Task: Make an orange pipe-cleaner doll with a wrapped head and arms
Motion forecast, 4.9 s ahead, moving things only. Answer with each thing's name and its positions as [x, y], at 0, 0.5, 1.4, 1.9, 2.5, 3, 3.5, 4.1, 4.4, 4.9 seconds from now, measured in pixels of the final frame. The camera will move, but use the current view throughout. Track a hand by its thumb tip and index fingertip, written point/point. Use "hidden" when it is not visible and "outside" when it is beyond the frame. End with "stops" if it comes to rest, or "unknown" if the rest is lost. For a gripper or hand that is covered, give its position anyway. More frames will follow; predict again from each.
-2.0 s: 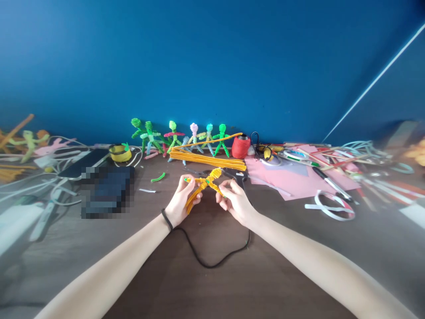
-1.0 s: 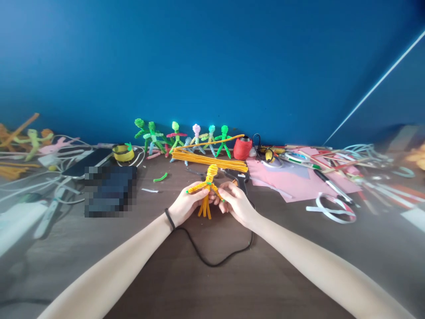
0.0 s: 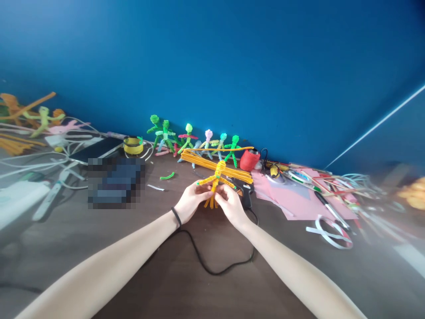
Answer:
orange pipe-cleaner doll: [216, 181] [216, 181] [213, 181] [212, 182] [213, 181] [207, 182] [209, 183] [204, 177] stops
left hand: [214, 192]/[212, 183] [215, 195]/[212, 189] [213, 191]/[211, 189] [207, 186]/[203, 188] [209, 187]/[209, 188] [212, 190]/[214, 190] [213, 189]/[213, 193] [207, 182]/[206, 187] stops
right hand: [214, 194]/[215, 195] [216, 196]/[217, 195] [217, 195]/[211, 193] [217, 196]/[208, 192] [218, 194]/[210, 188] [216, 199]/[206, 190] [216, 195]/[213, 189] [226, 179]/[221, 180] [221, 165]/[219, 165] [221, 165]/[218, 167]

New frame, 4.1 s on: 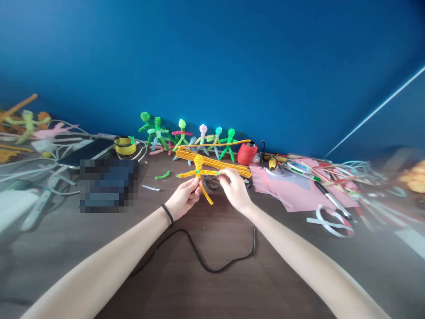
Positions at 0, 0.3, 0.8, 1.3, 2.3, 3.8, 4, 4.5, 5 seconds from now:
orange pipe-cleaner doll: [199, 175] [197, 175] [196, 175] [191, 174] [198, 176] [207, 182] stops
long orange pipe cleaner: hidden hidden hidden [223, 131] [257, 201] [260, 198] [260, 198] [256, 198] [257, 200]
left hand: [202, 180]/[200, 186] [201, 180]/[202, 184] [200, 180]/[203, 184] [197, 180]/[200, 180] [200, 181]/[202, 185] [210, 188]/[209, 199] [209, 188]/[207, 199] [211, 189]/[210, 199] [214, 192]/[213, 200]
right hand: [221, 176]/[216, 177] [217, 161]/[215, 161] [217, 161]/[214, 163] [232, 137]/[228, 137] [220, 191]/[216, 189] [216, 187]/[211, 187] [216, 188]/[210, 185] [213, 190]/[210, 189] [213, 190]/[213, 190]

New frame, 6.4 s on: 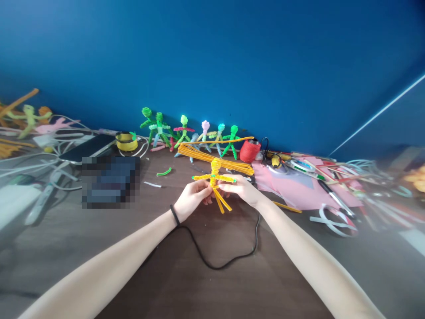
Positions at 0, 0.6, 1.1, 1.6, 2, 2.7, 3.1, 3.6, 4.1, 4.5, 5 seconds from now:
orange pipe-cleaner doll: [214, 180] [211, 175] [205, 172] [202, 171] [202, 172] [207, 174] [210, 176] [209, 176] [211, 176] [210, 173] [209, 173]
long orange pipe cleaner: [275, 204] [257, 196] [248, 203] [254, 244] [251, 230] [242, 231] hidden hidden hidden hidden hidden
left hand: [216, 188]/[213, 193] [212, 184]/[210, 190] [207, 181]/[203, 186] [203, 180]/[200, 182] [202, 180]/[200, 184] [207, 183]/[206, 186] [208, 185]/[207, 189] [208, 184]/[207, 188] [210, 186]/[209, 188] [210, 182]/[211, 182] [210, 181]/[211, 180]
right hand: [219, 187]/[216, 188] [218, 186]/[211, 188] [208, 199]/[206, 190] [210, 204]/[205, 203] [217, 191]/[206, 192] [212, 202]/[205, 200] [209, 196]/[206, 202] [214, 189]/[210, 196] [215, 184]/[211, 190] [215, 186]/[212, 191] [214, 188]/[210, 192]

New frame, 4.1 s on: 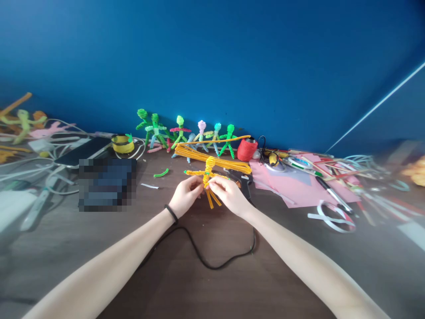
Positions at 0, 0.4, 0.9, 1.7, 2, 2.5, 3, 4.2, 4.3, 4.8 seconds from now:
orange pipe-cleaner doll: [207, 176] [206, 173] [204, 173] [205, 174] [204, 174] [206, 176] [201, 169] [210, 174] [210, 174] [206, 171]
left hand: [206, 186]/[206, 188] [206, 182]/[207, 182] [205, 181]/[208, 180] [205, 182]/[205, 185] [205, 182]/[205, 183] [207, 184]/[206, 185] [203, 179]/[201, 181] [209, 185]/[207, 187] [210, 184]/[209, 186] [208, 181]/[204, 182]
right hand: [211, 184]/[207, 190] [211, 186]/[208, 191] [210, 188]/[206, 192] [209, 186]/[207, 190] [210, 182]/[208, 191] [210, 182]/[212, 192] [208, 188]/[208, 196] [210, 185]/[210, 187] [211, 183]/[210, 182] [213, 183]/[214, 187]

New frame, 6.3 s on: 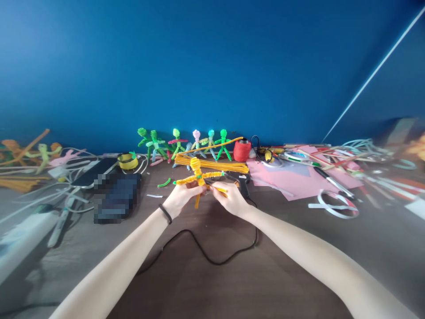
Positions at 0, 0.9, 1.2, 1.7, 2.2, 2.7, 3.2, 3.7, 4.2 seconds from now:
long orange pipe cleaner: hidden hidden hidden hidden [250, 204] [247, 205] [267, 209] [265, 208] [262, 208]
right hand: [212, 189]/[208, 195] [205, 197]/[197, 195] [207, 195]/[204, 202] [212, 184]/[208, 186] [209, 193]/[202, 191] [205, 199]/[205, 204] [214, 183]/[215, 193] unknown

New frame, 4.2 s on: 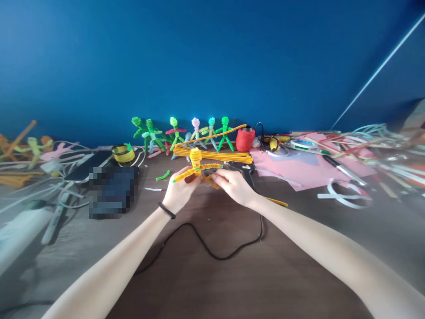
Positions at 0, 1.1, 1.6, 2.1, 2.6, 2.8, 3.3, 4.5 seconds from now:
long orange pipe cleaner: [270, 199] [267, 199] [278, 200] [269, 198] [270, 199] [255, 198] [259, 200] [256, 202]
right hand: [213, 176]/[218, 187] [212, 181]/[215, 191] [214, 179]/[219, 189] [213, 176]/[217, 187] [213, 178]/[217, 189] [210, 190]/[209, 198] [202, 196]/[193, 196] [202, 198]/[203, 204]

